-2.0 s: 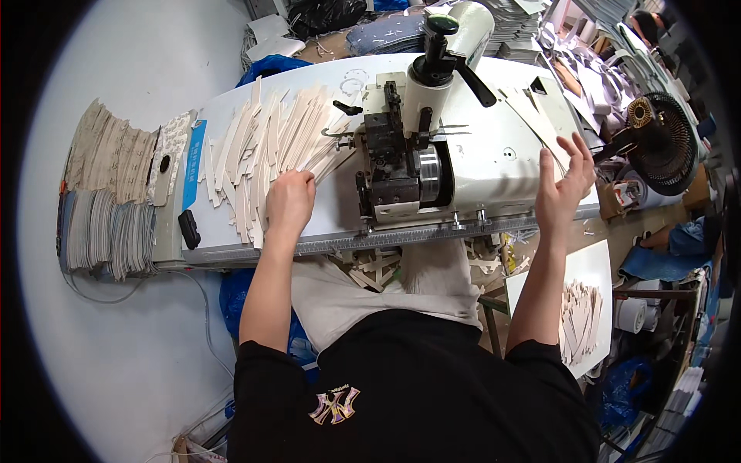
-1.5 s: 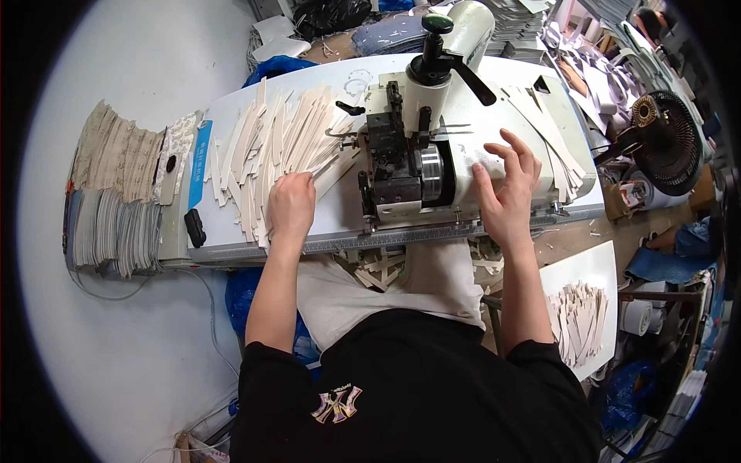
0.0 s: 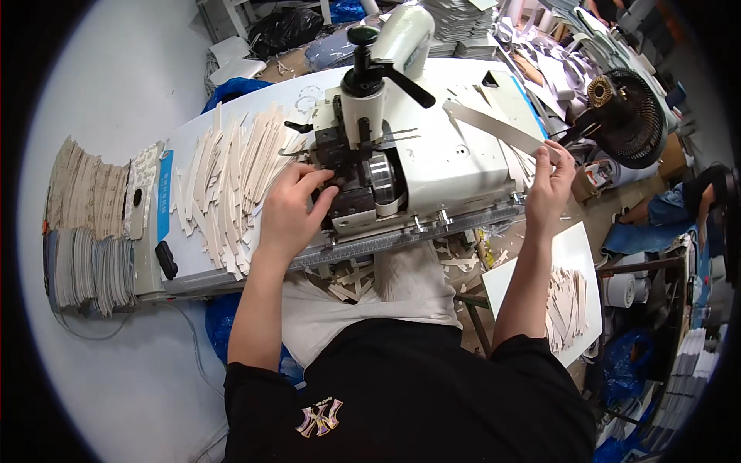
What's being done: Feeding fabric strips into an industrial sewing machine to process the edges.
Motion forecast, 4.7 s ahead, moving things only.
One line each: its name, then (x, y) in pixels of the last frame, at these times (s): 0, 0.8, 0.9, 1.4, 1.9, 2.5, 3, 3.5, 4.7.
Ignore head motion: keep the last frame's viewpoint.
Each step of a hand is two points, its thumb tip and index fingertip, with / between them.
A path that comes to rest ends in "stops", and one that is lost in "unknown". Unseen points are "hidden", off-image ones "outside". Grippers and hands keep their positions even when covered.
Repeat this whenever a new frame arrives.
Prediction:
beige fabric strip: hidden hidden hidden hidden (231, 148) (318, 229) (322, 212) (341, 176) (490, 124)
left hand: (330, 190)/(326, 176) (270, 201)/(267, 193) (254, 200)/(252, 193) (238, 186)/(229, 180) (242, 154)/(233, 157) (271, 242)/(274, 230) (339, 227)/(335, 197) (344, 188)/(339, 165) (287, 205)/(277, 193)
right hand: (539, 150)/(538, 147) (398, 212)/(394, 202) (400, 212)/(396, 204) (482, 268)/(487, 263) (485, 298)/(489, 293) (369, 231)/(358, 253) (376, 221)/(372, 232) (392, 161)/(400, 157) (507, 144)/(524, 134)

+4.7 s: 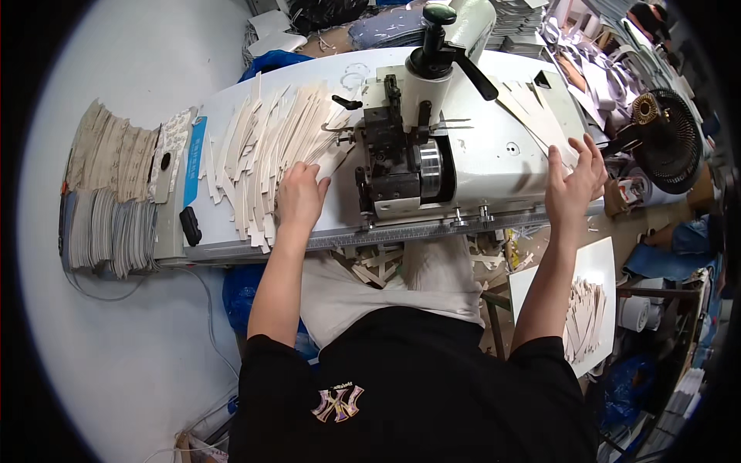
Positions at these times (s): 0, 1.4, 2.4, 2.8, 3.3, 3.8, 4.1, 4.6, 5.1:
beige fabric strip: hidden (365, 160) (545, 131) (540, 124) (540, 124) (540, 124) (540, 124) hidden hidden
beige fabric strip: hidden hidden hidden (317, 159) (347, 210) (352, 165) (380, 158) (525, 131) (543, 124)
left hand: (323, 182)/(314, 169) (384, 175)/(379, 151) (313, 177)/(303, 166) (318, 178)/(312, 169) (325, 203)/(328, 196) (370, 179)/(367, 154) (391, 174)/(386, 150) (374, 161)/(371, 146) (270, 146)/(264, 142)
right hand: (553, 149)/(571, 142) (435, 164)/(442, 147) (574, 146)/(584, 146) (539, 138)/(557, 126) (409, 200)/(408, 196) (452, 153)/(455, 154) (439, 147)/(444, 143) (575, 148)/(571, 149) (564, 142)/(577, 139)

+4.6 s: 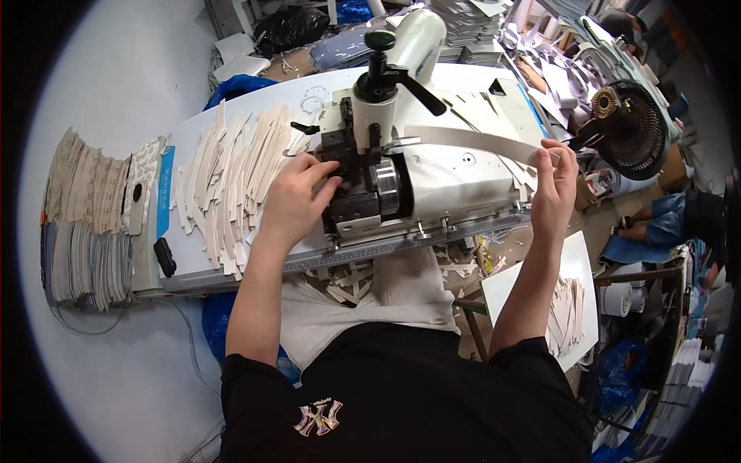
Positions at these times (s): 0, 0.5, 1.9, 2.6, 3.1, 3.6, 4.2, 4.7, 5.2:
beige fabric strip: (482, 140) (499, 131) (499, 131) hidden hidden hidden hidden hidden hidden
beige fabric strip: hidden (227, 166) (326, 184) (453, 154) (495, 131) stops
beige fabric strip: hidden hidden hidden hidden hidden hidden (251, 144) (251, 142) (336, 184)
left hand: (337, 182)/(333, 167) (238, 173)/(232, 169) (341, 194)/(338, 168) (353, 186)/(345, 168) (247, 174)/(242, 167) (253, 161)/(244, 158) (258, 149)/(255, 146) (262, 151)/(256, 136) (352, 195)/(346, 172)
right hand: (534, 151)/(531, 152) (524, 145)/(537, 141) (407, 161)/(415, 151) (509, 154)/(508, 153) (525, 149)/(539, 142) (414, 153)/(422, 139) (412, 154)/(419, 143) (411, 154)/(418, 143) (395, 170)/(398, 159)

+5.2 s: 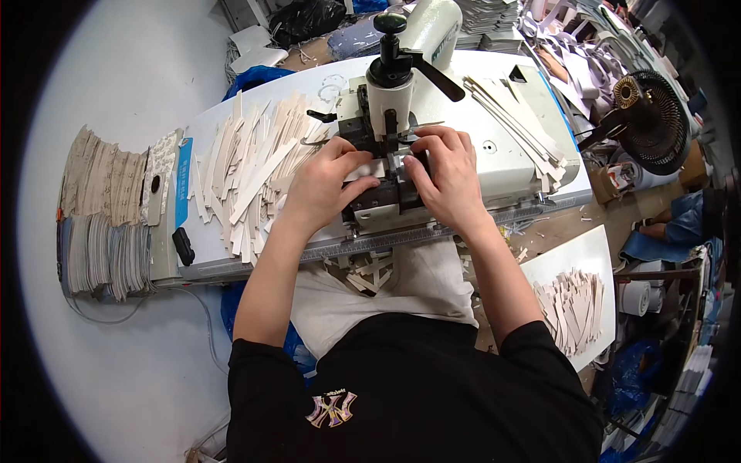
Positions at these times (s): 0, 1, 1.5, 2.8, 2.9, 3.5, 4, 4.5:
beige fabric strip: (352, 171) (539, 119) (531, 118) (531, 118) (531, 118) hidden hidden hidden
beige fabric strip: (262, 179) (262, 179) (266, 162) (355, 165) (372, 163) (516, 127) stops
left hand: (371, 183)/(364, 159) (279, 171)/(270, 161) (281, 169)/(269, 157) (371, 180)/(361, 144) (372, 178)/(361, 145) (286, 166)/(276, 154) (267, 171)/(257, 165) (256, 163)/(249, 158)
right hand: (414, 157)/(418, 146) (559, 146)/(561, 147) (578, 151)/(584, 158) (415, 157)/(420, 148) (436, 147)/(440, 140) (555, 143)/(562, 143) (462, 136)/(471, 119) (447, 139)/(454, 127)

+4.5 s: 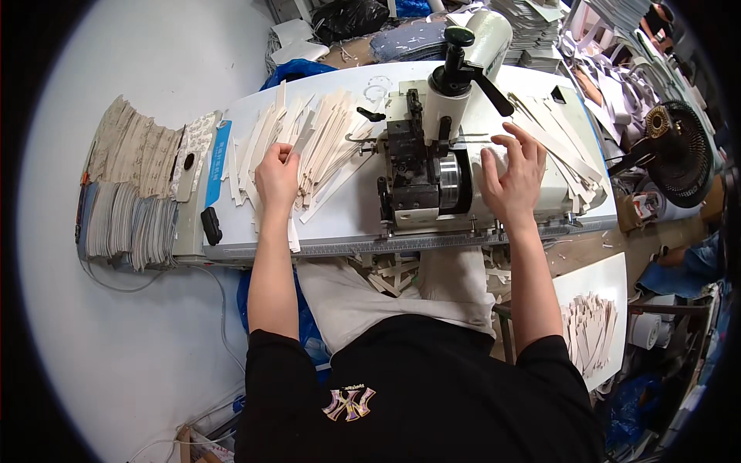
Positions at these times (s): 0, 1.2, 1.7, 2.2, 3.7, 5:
beige fabric strip: (296, 146) (378, 173) (449, 164) (556, 145) stops
beige fabric strip: hidden hidden hidden hidden (384, 172) (559, 94)
left hand: (295, 153)/(289, 148) (395, 186)/(390, 163) (409, 182)/(404, 162) (341, 174)/(331, 164) (403, 186)/(394, 161) (283, 178)/(277, 178)
right hand: (488, 151)/(495, 140) (463, 164)/(469, 152) (494, 156)/(499, 148) (592, 169)/(599, 167) (458, 164)/(462, 155) (596, 142)/(594, 139)

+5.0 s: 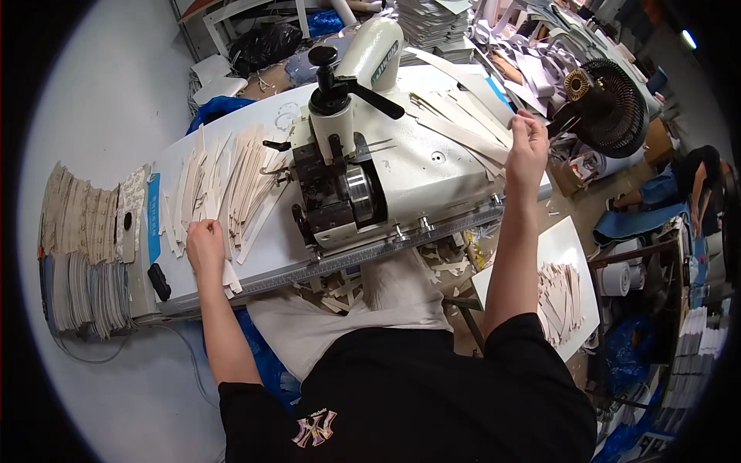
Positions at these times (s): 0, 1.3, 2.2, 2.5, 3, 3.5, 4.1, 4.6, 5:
beige fabric strip: (210, 199) (309, 239) (341, 187) (432, 146) (470, 123) (470, 123) hidden hidden hidden
beige fabric strip: hidden hidden hidden hidden hidden (222, 214) (288, 208) (313, 192) (401, 159)
left hand: (217, 219)/(212, 220) (297, 238)/(290, 218) (336, 200)/(329, 181) (322, 196)/(314, 181) (227, 221)/(214, 212) (227, 225)/(214, 215) (293, 207)/(288, 189) (330, 202)/(323, 179) (334, 198)/(326, 181)
right hand: (515, 120)/(514, 118) (370, 219)/(372, 230) (398, 158)/(404, 156) (488, 140)/(488, 146) (506, 138)/(520, 136) (440, 158)/(449, 148) (392, 173)/(395, 160) (372, 174)/(380, 169) (470, 146)/(473, 151)

